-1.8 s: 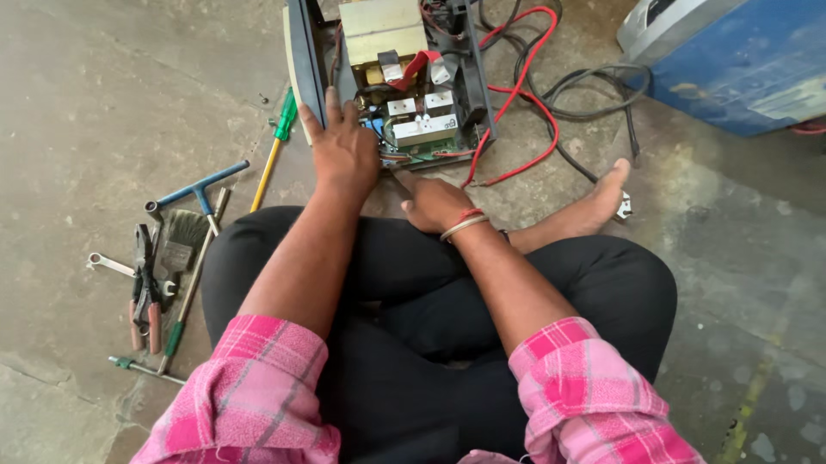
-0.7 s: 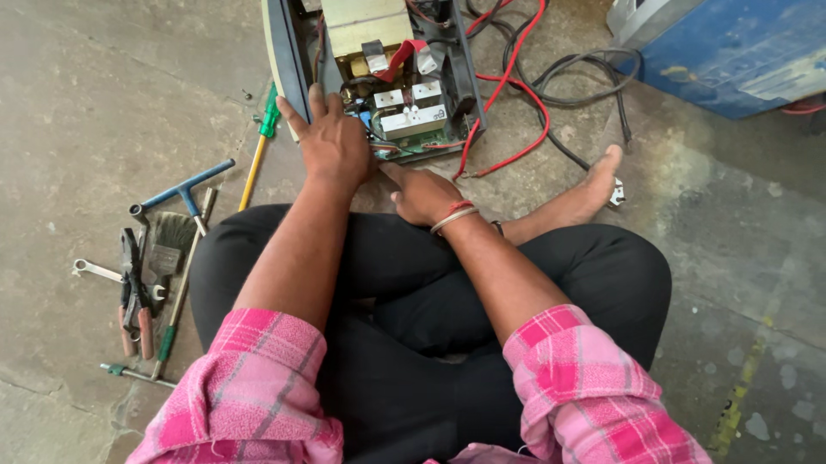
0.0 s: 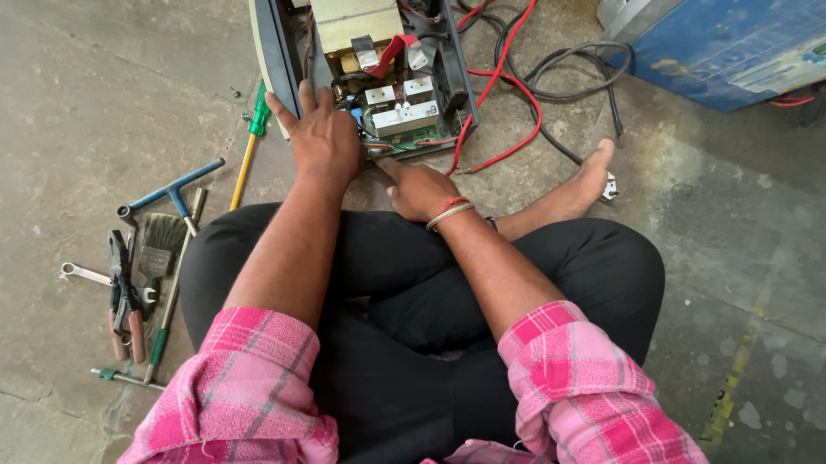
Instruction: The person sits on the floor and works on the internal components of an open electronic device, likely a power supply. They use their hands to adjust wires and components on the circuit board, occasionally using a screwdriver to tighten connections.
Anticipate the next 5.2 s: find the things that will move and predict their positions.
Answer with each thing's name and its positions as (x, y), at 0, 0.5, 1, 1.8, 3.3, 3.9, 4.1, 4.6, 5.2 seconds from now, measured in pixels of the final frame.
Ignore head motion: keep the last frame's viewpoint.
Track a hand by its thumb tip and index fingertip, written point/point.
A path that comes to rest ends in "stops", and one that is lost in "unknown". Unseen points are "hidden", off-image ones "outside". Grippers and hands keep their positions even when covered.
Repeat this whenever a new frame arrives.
left hand: (339, 134)/(341, 137) (345, 132)/(344, 138) (350, 128)/(347, 133) (210, 44)/(193, 20) (264, 39)/(263, 27) (291, 48)/(288, 36) (296, 76)/(307, 59) (287, 65)/(304, 54) (285, 62)/(306, 46)
right hand: (391, 191)/(380, 158) (391, 193)/(376, 161) (391, 193)/(379, 166) (628, 195)/(717, 116) (536, 97)/(548, 41) (458, 108)/(453, 74) (450, 113)/(443, 79) (437, 118)/(431, 84) (430, 120)/(423, 86)

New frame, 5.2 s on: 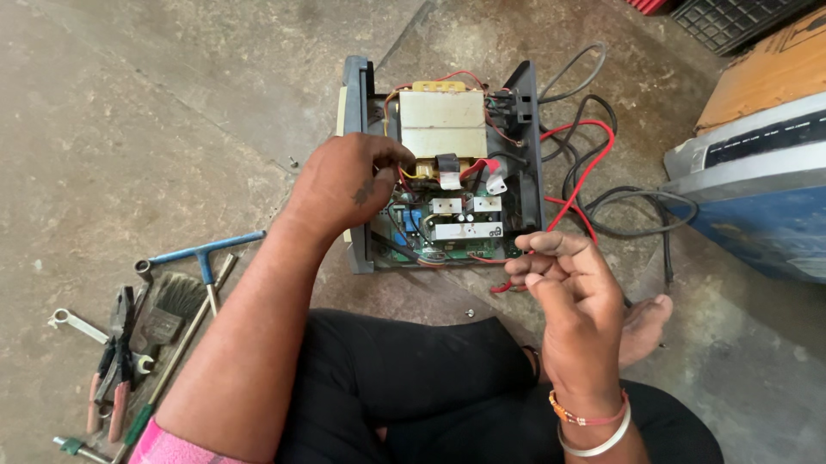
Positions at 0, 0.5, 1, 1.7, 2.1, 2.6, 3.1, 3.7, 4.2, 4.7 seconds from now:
left hand: (383, 174)/(406, 160) (387, 185)/(395, 170) (390, 190)/(392, 185) (408, 191)/(401, 183) (414, 188)/(415, 191) (402, 186)/(404, 189) (383, 170)/(389, 171) (397, 190)/(399, 192) (413, 190)/(415, 196) (409, 187)/(411, 195)
right hand: (534, 278)/(533, 244) (525, 282)/(522, 250) (518, 280)/(512, 252) (518, 274)/(514, 245) (519, 276)/(513, 245) (516, 275)/(512, 246) (515, 274)/(509, 244) (513, 275)/(511, 244) (510, 274)/(505, 248) (507, 273)/(503, 244)

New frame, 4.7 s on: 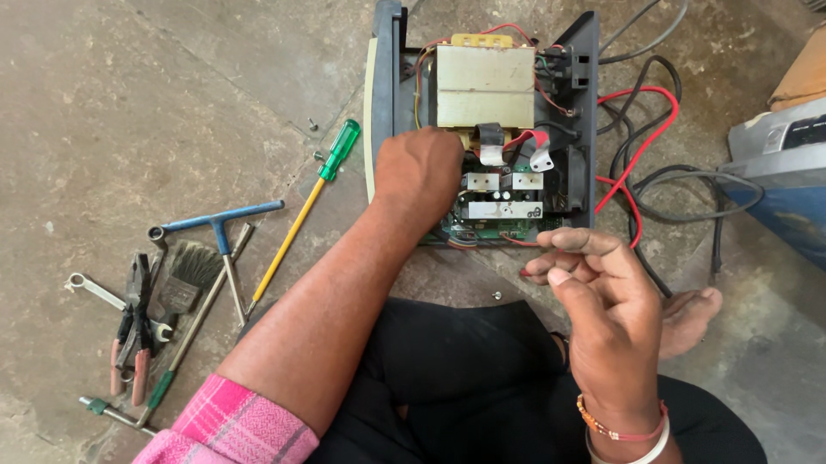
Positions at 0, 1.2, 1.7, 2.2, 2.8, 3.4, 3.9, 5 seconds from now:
right hand: (556, 275)/(555, 241) (556, 274)/(557, 242) (554, 273)/(552, 241) (554, 266)/(555, 233) (568, 260)/(574, 230) (568, 253)/(575, 225) (577, 244)/(584, 217) (571, 235)/(580, 204)

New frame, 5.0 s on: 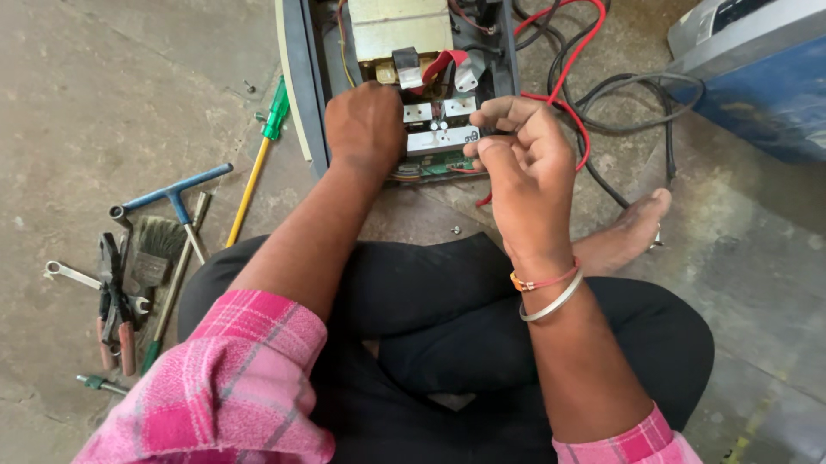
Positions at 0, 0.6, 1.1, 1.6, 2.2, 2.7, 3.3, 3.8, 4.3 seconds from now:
left hand: (383, 114)/(388, 118) (389, 115)/(392, 120) (336, 114)/(340, 113) (355, 112)/(344, 109) (358, 110)/(347, 106) (362, 119)/(353, 108) (363, 118)/(348, 109) (363, 117)/(348, 109) (365, 111)/(343, 107)
right hand: (486, 142)/(488, 110) (496, 135)/(498, 103) (510, 130)/(513, 97) (512, 127)/(516, 97) (506, 130)/(508, 97) stops

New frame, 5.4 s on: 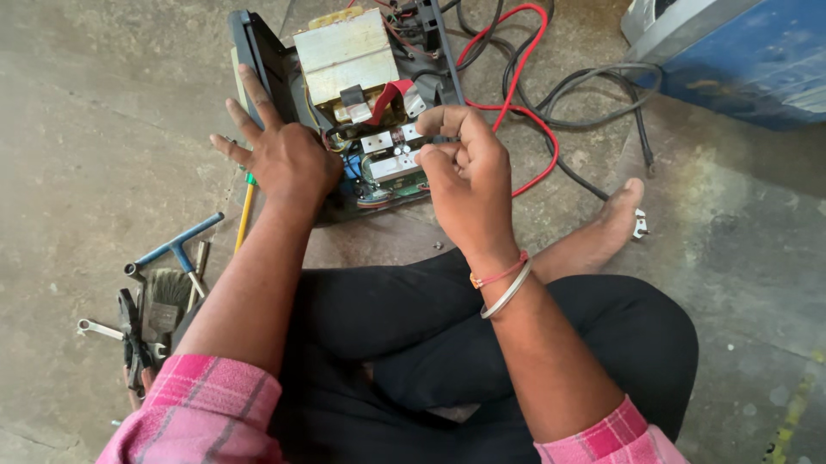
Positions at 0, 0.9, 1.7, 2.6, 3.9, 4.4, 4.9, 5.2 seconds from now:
left hand: (323, 145)/(311, 141) (322, 141)/(299, 121) (318, 135)/(307, 126) (306, 123)/(287, 67) (316, 143)/(311, 153) (320, 144)/(309, 157) (309, 152)/(301, 149) (314, 152)/(301, 147)

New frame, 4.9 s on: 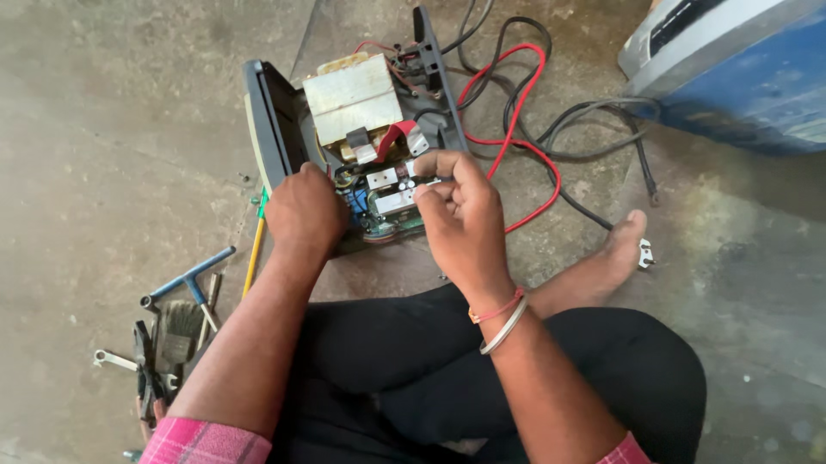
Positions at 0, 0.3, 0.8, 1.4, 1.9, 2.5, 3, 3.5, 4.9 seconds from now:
left hand: (322, 190)/(315, 187) (327, 190)/(315, 185) (324, 189)/(311, 186) (322, 188)/(310, 183) (322, 190)/(308, 183) (332, 192)/(309, 182) (330, 196)/(322, 196) (336, 203)/(329, 200) (343, 197)/(336, 193)

